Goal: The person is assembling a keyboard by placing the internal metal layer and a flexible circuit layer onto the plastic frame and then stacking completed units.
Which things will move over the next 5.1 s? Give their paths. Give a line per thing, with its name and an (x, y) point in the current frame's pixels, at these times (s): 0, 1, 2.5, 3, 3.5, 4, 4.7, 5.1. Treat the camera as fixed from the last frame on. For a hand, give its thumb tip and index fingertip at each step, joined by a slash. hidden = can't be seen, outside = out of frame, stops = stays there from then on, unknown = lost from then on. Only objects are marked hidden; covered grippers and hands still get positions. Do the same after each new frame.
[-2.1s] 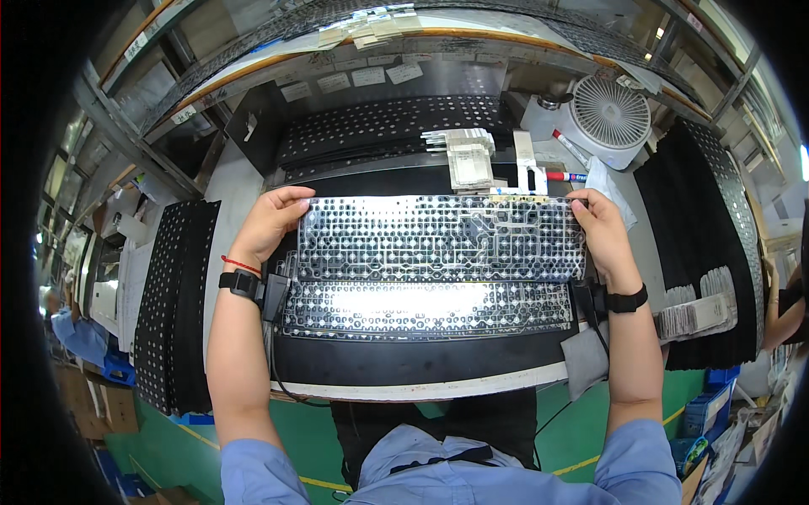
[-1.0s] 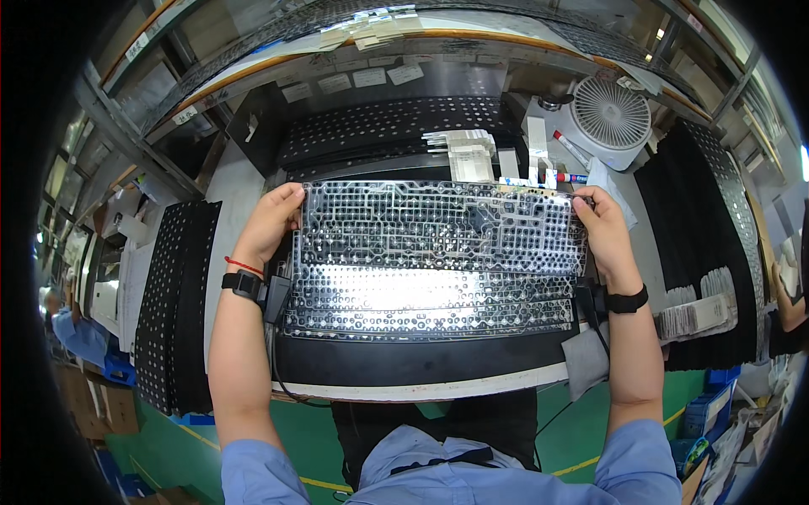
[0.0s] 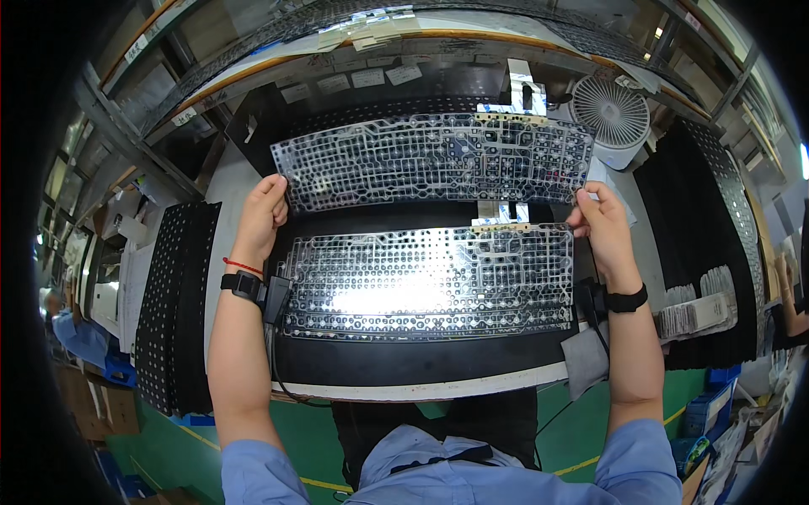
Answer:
keyboard membrane sheet with black backing: (434, 158) (411, 154) (391, 120) (391, 120) (391, 120) hidden hidden hidden
keyboard membrane sheet with black backing: (432, 268) (432, 268) (429, 200) (434, 184) (437, 196) (402, 128) (393, 122) (393, 122)
keyboard membrane sheet with black backing: (426, 298) (426, 298) (426, 298) (426, 298) (426, 298) (426, 298) (426, 298) (444, 256)
left hand: (277, 177)/(289, 187) (273, 179)/(284, 174) (283, 178)/(292, 183) (274, 178)/(283, 184) (291, 183)/(297, 181) (271, 180)/(276, 174) (275, 178)/(287, 173) (300, 193)/(313, 192)
right hand: (580, 191)/(575, 194) (573, 197)/(569, 185) (572, 196)/(567, 208) (585, 188)/(577, 200) (579, 194)/(580, 176) (576, 196)/(575, 182) (547, 256)/(539, 231) (564, 216)/(555, 210)

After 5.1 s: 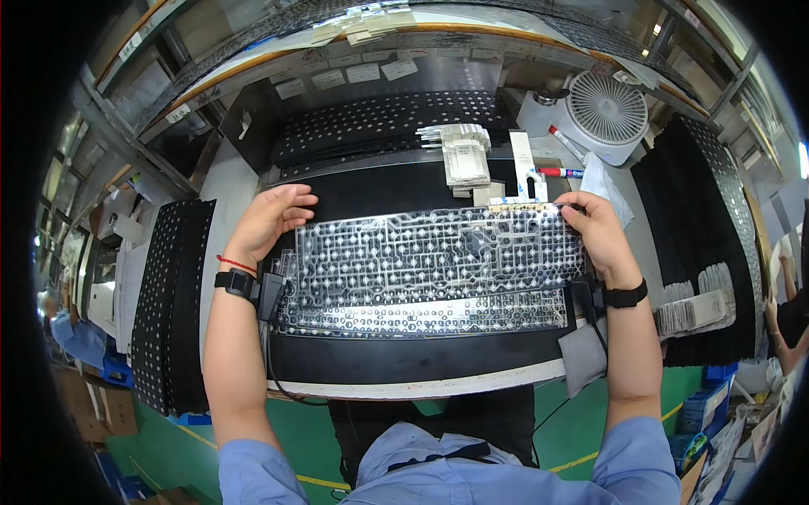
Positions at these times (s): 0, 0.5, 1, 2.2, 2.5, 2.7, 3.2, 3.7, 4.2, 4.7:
keyboard membrane sheet with black backing: (440, 252) (438, 238) (439, 233) (434, 157) (433, 197) (434, 199) (390, 123) (389, 115) stops
keyboard membrane sheet with black backing: hidden hidden hidden (439, 264) (439, 264) (439, 264) (439, 264) (440, 259) (440, 262) (437, 224)
left hand: (294, 189)/(307, 188) (302, 198)/(307, 195) (299, 190)/(303, 194) (265, 169)/(276, 175) (285, 179)/(293, 176) (291, 185)/(296, 186) (257, 171)/(266, 166) (276, 175)/(290, 173) (281, 178)/(294, 175) (299, 191)/(305, 200)
right hand: (561, 212)/(553, 206) (562, 207)/(555, 200) (566, 200)/(559, 194) (584, 180)/(577, 183) (573, 193)/(570, 181) (573, 193)/(570, 178) (554, 216)/(555, 190) (559, 213)/(551, 209) (556, 221)/(549, 212) (563, 203)/(558, 202)

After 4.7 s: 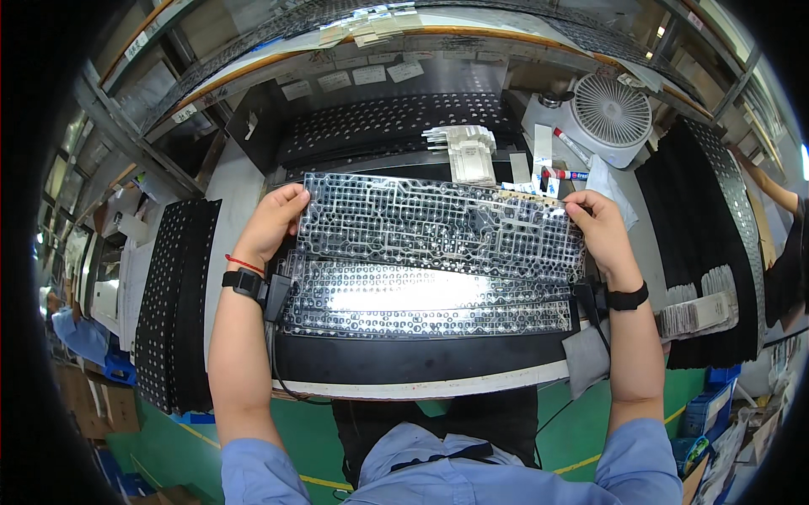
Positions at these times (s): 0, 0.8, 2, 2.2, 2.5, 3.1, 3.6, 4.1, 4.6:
keyboard membrane sheet with black backing: (442, 226) (435, 166) (395, 120) (395, 120) (395, 120) (395, 120) (395, 120) (395, 120) hidden
keyboard membrane sheet with black backing: (440, 284) (440, 284) (442, 270) (443, 246) (437, 222) (436, 190) (436, 203) (438, 197) (397, 119)
left hand: (305, 192)/(311, 201) (271, 172)/(283, 179) (267, 173)/(277, 167) (289, 180)/(307, 183) (301, 190)/(309, 197) (288, 178)/(296, 185) (275, 172)/(290, 176) (295, 182)/(302, 186) (271, 173)/(274, 164)
right hand: (568, 206)/(562, 205) (581, 189)/(575, 194) (554, 234)/(551, 223) (560, 218)/(558, 217) (564, 206)/(560, 207) (580, 188)/(573, 202) (591, 183)/(580, 183) (574, 200)/(579, 172) (551, 235)/(558, 215)

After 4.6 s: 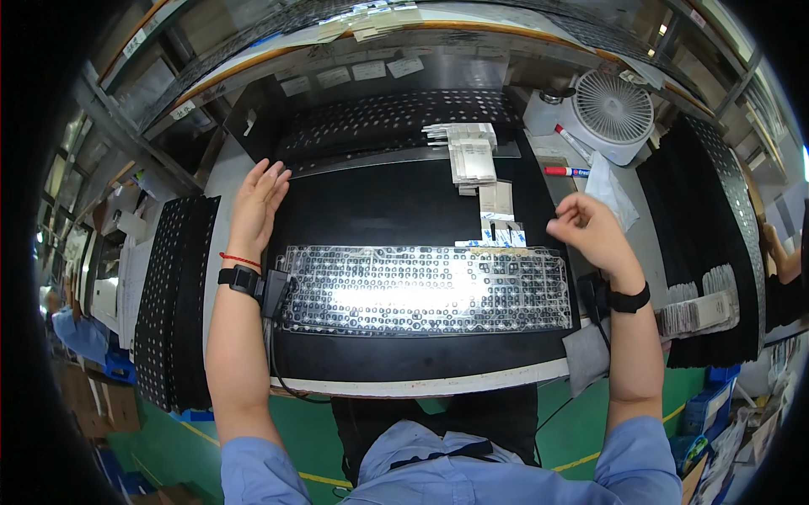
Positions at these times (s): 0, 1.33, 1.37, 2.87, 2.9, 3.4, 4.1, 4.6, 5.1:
keyboard membrane sheet with black backing: (427, 289) (440, 236) (440, 236) (441, 235) (442, 233) (431, 172) (433, 197) (423, 166) (394, 115)
left hand: (269, 170)/(272, 161) (306, 196)/(315, 192) (306, 196)/(315, 193) (303, 188)/(314, 184) (303, 187)/(314, 185) (289, 176)/(297, 181) (278, 166)/(293, 166) (273, 171)/(282, 169) (285, 176)/(301, 176)
right hand: (551, 232)/(558, 212) (569, 203)/(564, 199) (569, 203)/(563, 199) (565, 207)/(567, 206) (566, 207)/(567, 205) (574, 191)/(571, 193) (582, 189)/(581, 184) (576, 192)/(575, 177) (567, 210)/(558, 205)

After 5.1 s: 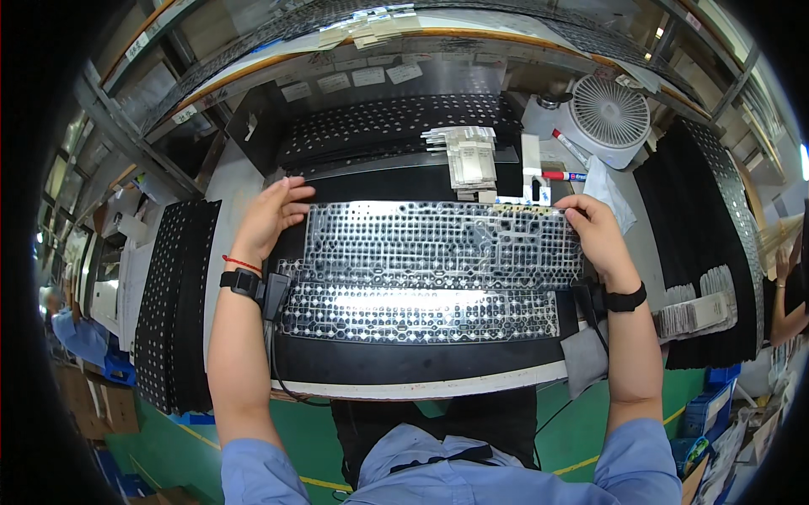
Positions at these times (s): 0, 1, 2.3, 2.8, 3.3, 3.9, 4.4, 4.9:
keyboard membrane sheet with black backing: (442, 245) (434, 190) (391, 121) stops
keyboard membrane sheet with black backing: (417, 313) (417, 313) (417, 313) (417, 313) (417, 313) (417, 313) (417, 313) (428, 291)
left hand: (285, 181)/(301, 181) (286, 179)/(293, 187) (261, 171)/(274, 165) (272, 170)/(285, 166) (264, 175)/(280, 167) (269, 174)/(283, 170) (276, 176)/(289, 174) (275, 178)/(288, 176)
right hand: (564, 214)/(555, 209) (579, 189)/(571, 200) (534, 483)/(509, 474) outside outside (505, 394)/(483, 392) (524, 290)/(527, 248) (534, 269)/(543, 246)

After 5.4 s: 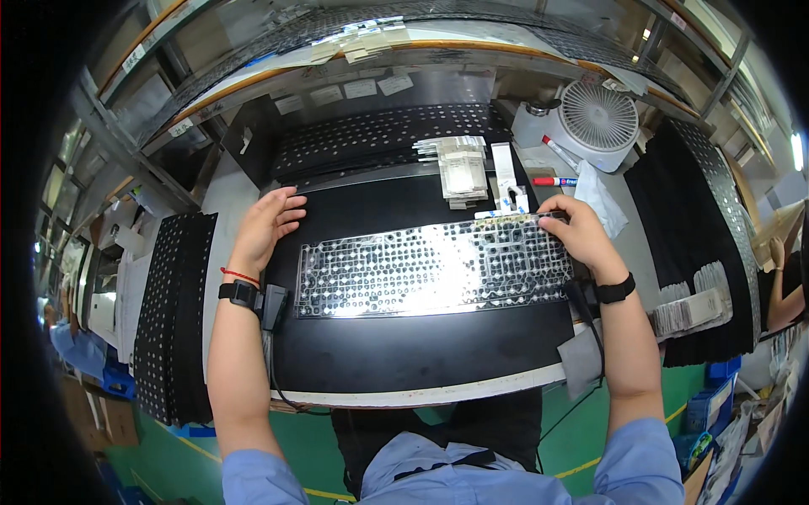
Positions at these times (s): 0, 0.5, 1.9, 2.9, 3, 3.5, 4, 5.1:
keyboard membrane sheet with black backing: (436, 268) (436, 260) (431, 200) (384, 130) stops
keyboard membrane sheet with black backing: hidden hidden (435, 269) (435, 269) (439, 266) (432, 233) (421, 196) (426, 188)
left hand: (281, 193)/(296, 191) (291, 195)/(306, 195) (265, 181)/(282, 185) (266, 188)/(276, 181) (270, 189)/(281, 182) (300, 200)/(311, 210) (284, 189)/(292, 194) (286, 192)/(291, 192)
right hand: (542, 224)/(542, 217) (552, 200)/(547, 197) (583, 181)/(576, 183) (539, 246)/(541, 222) (540, 241)/(541, 225) (546, 211)/(547, 213) (564, 187)/(556, 193) (567, 191)/(573, 165)

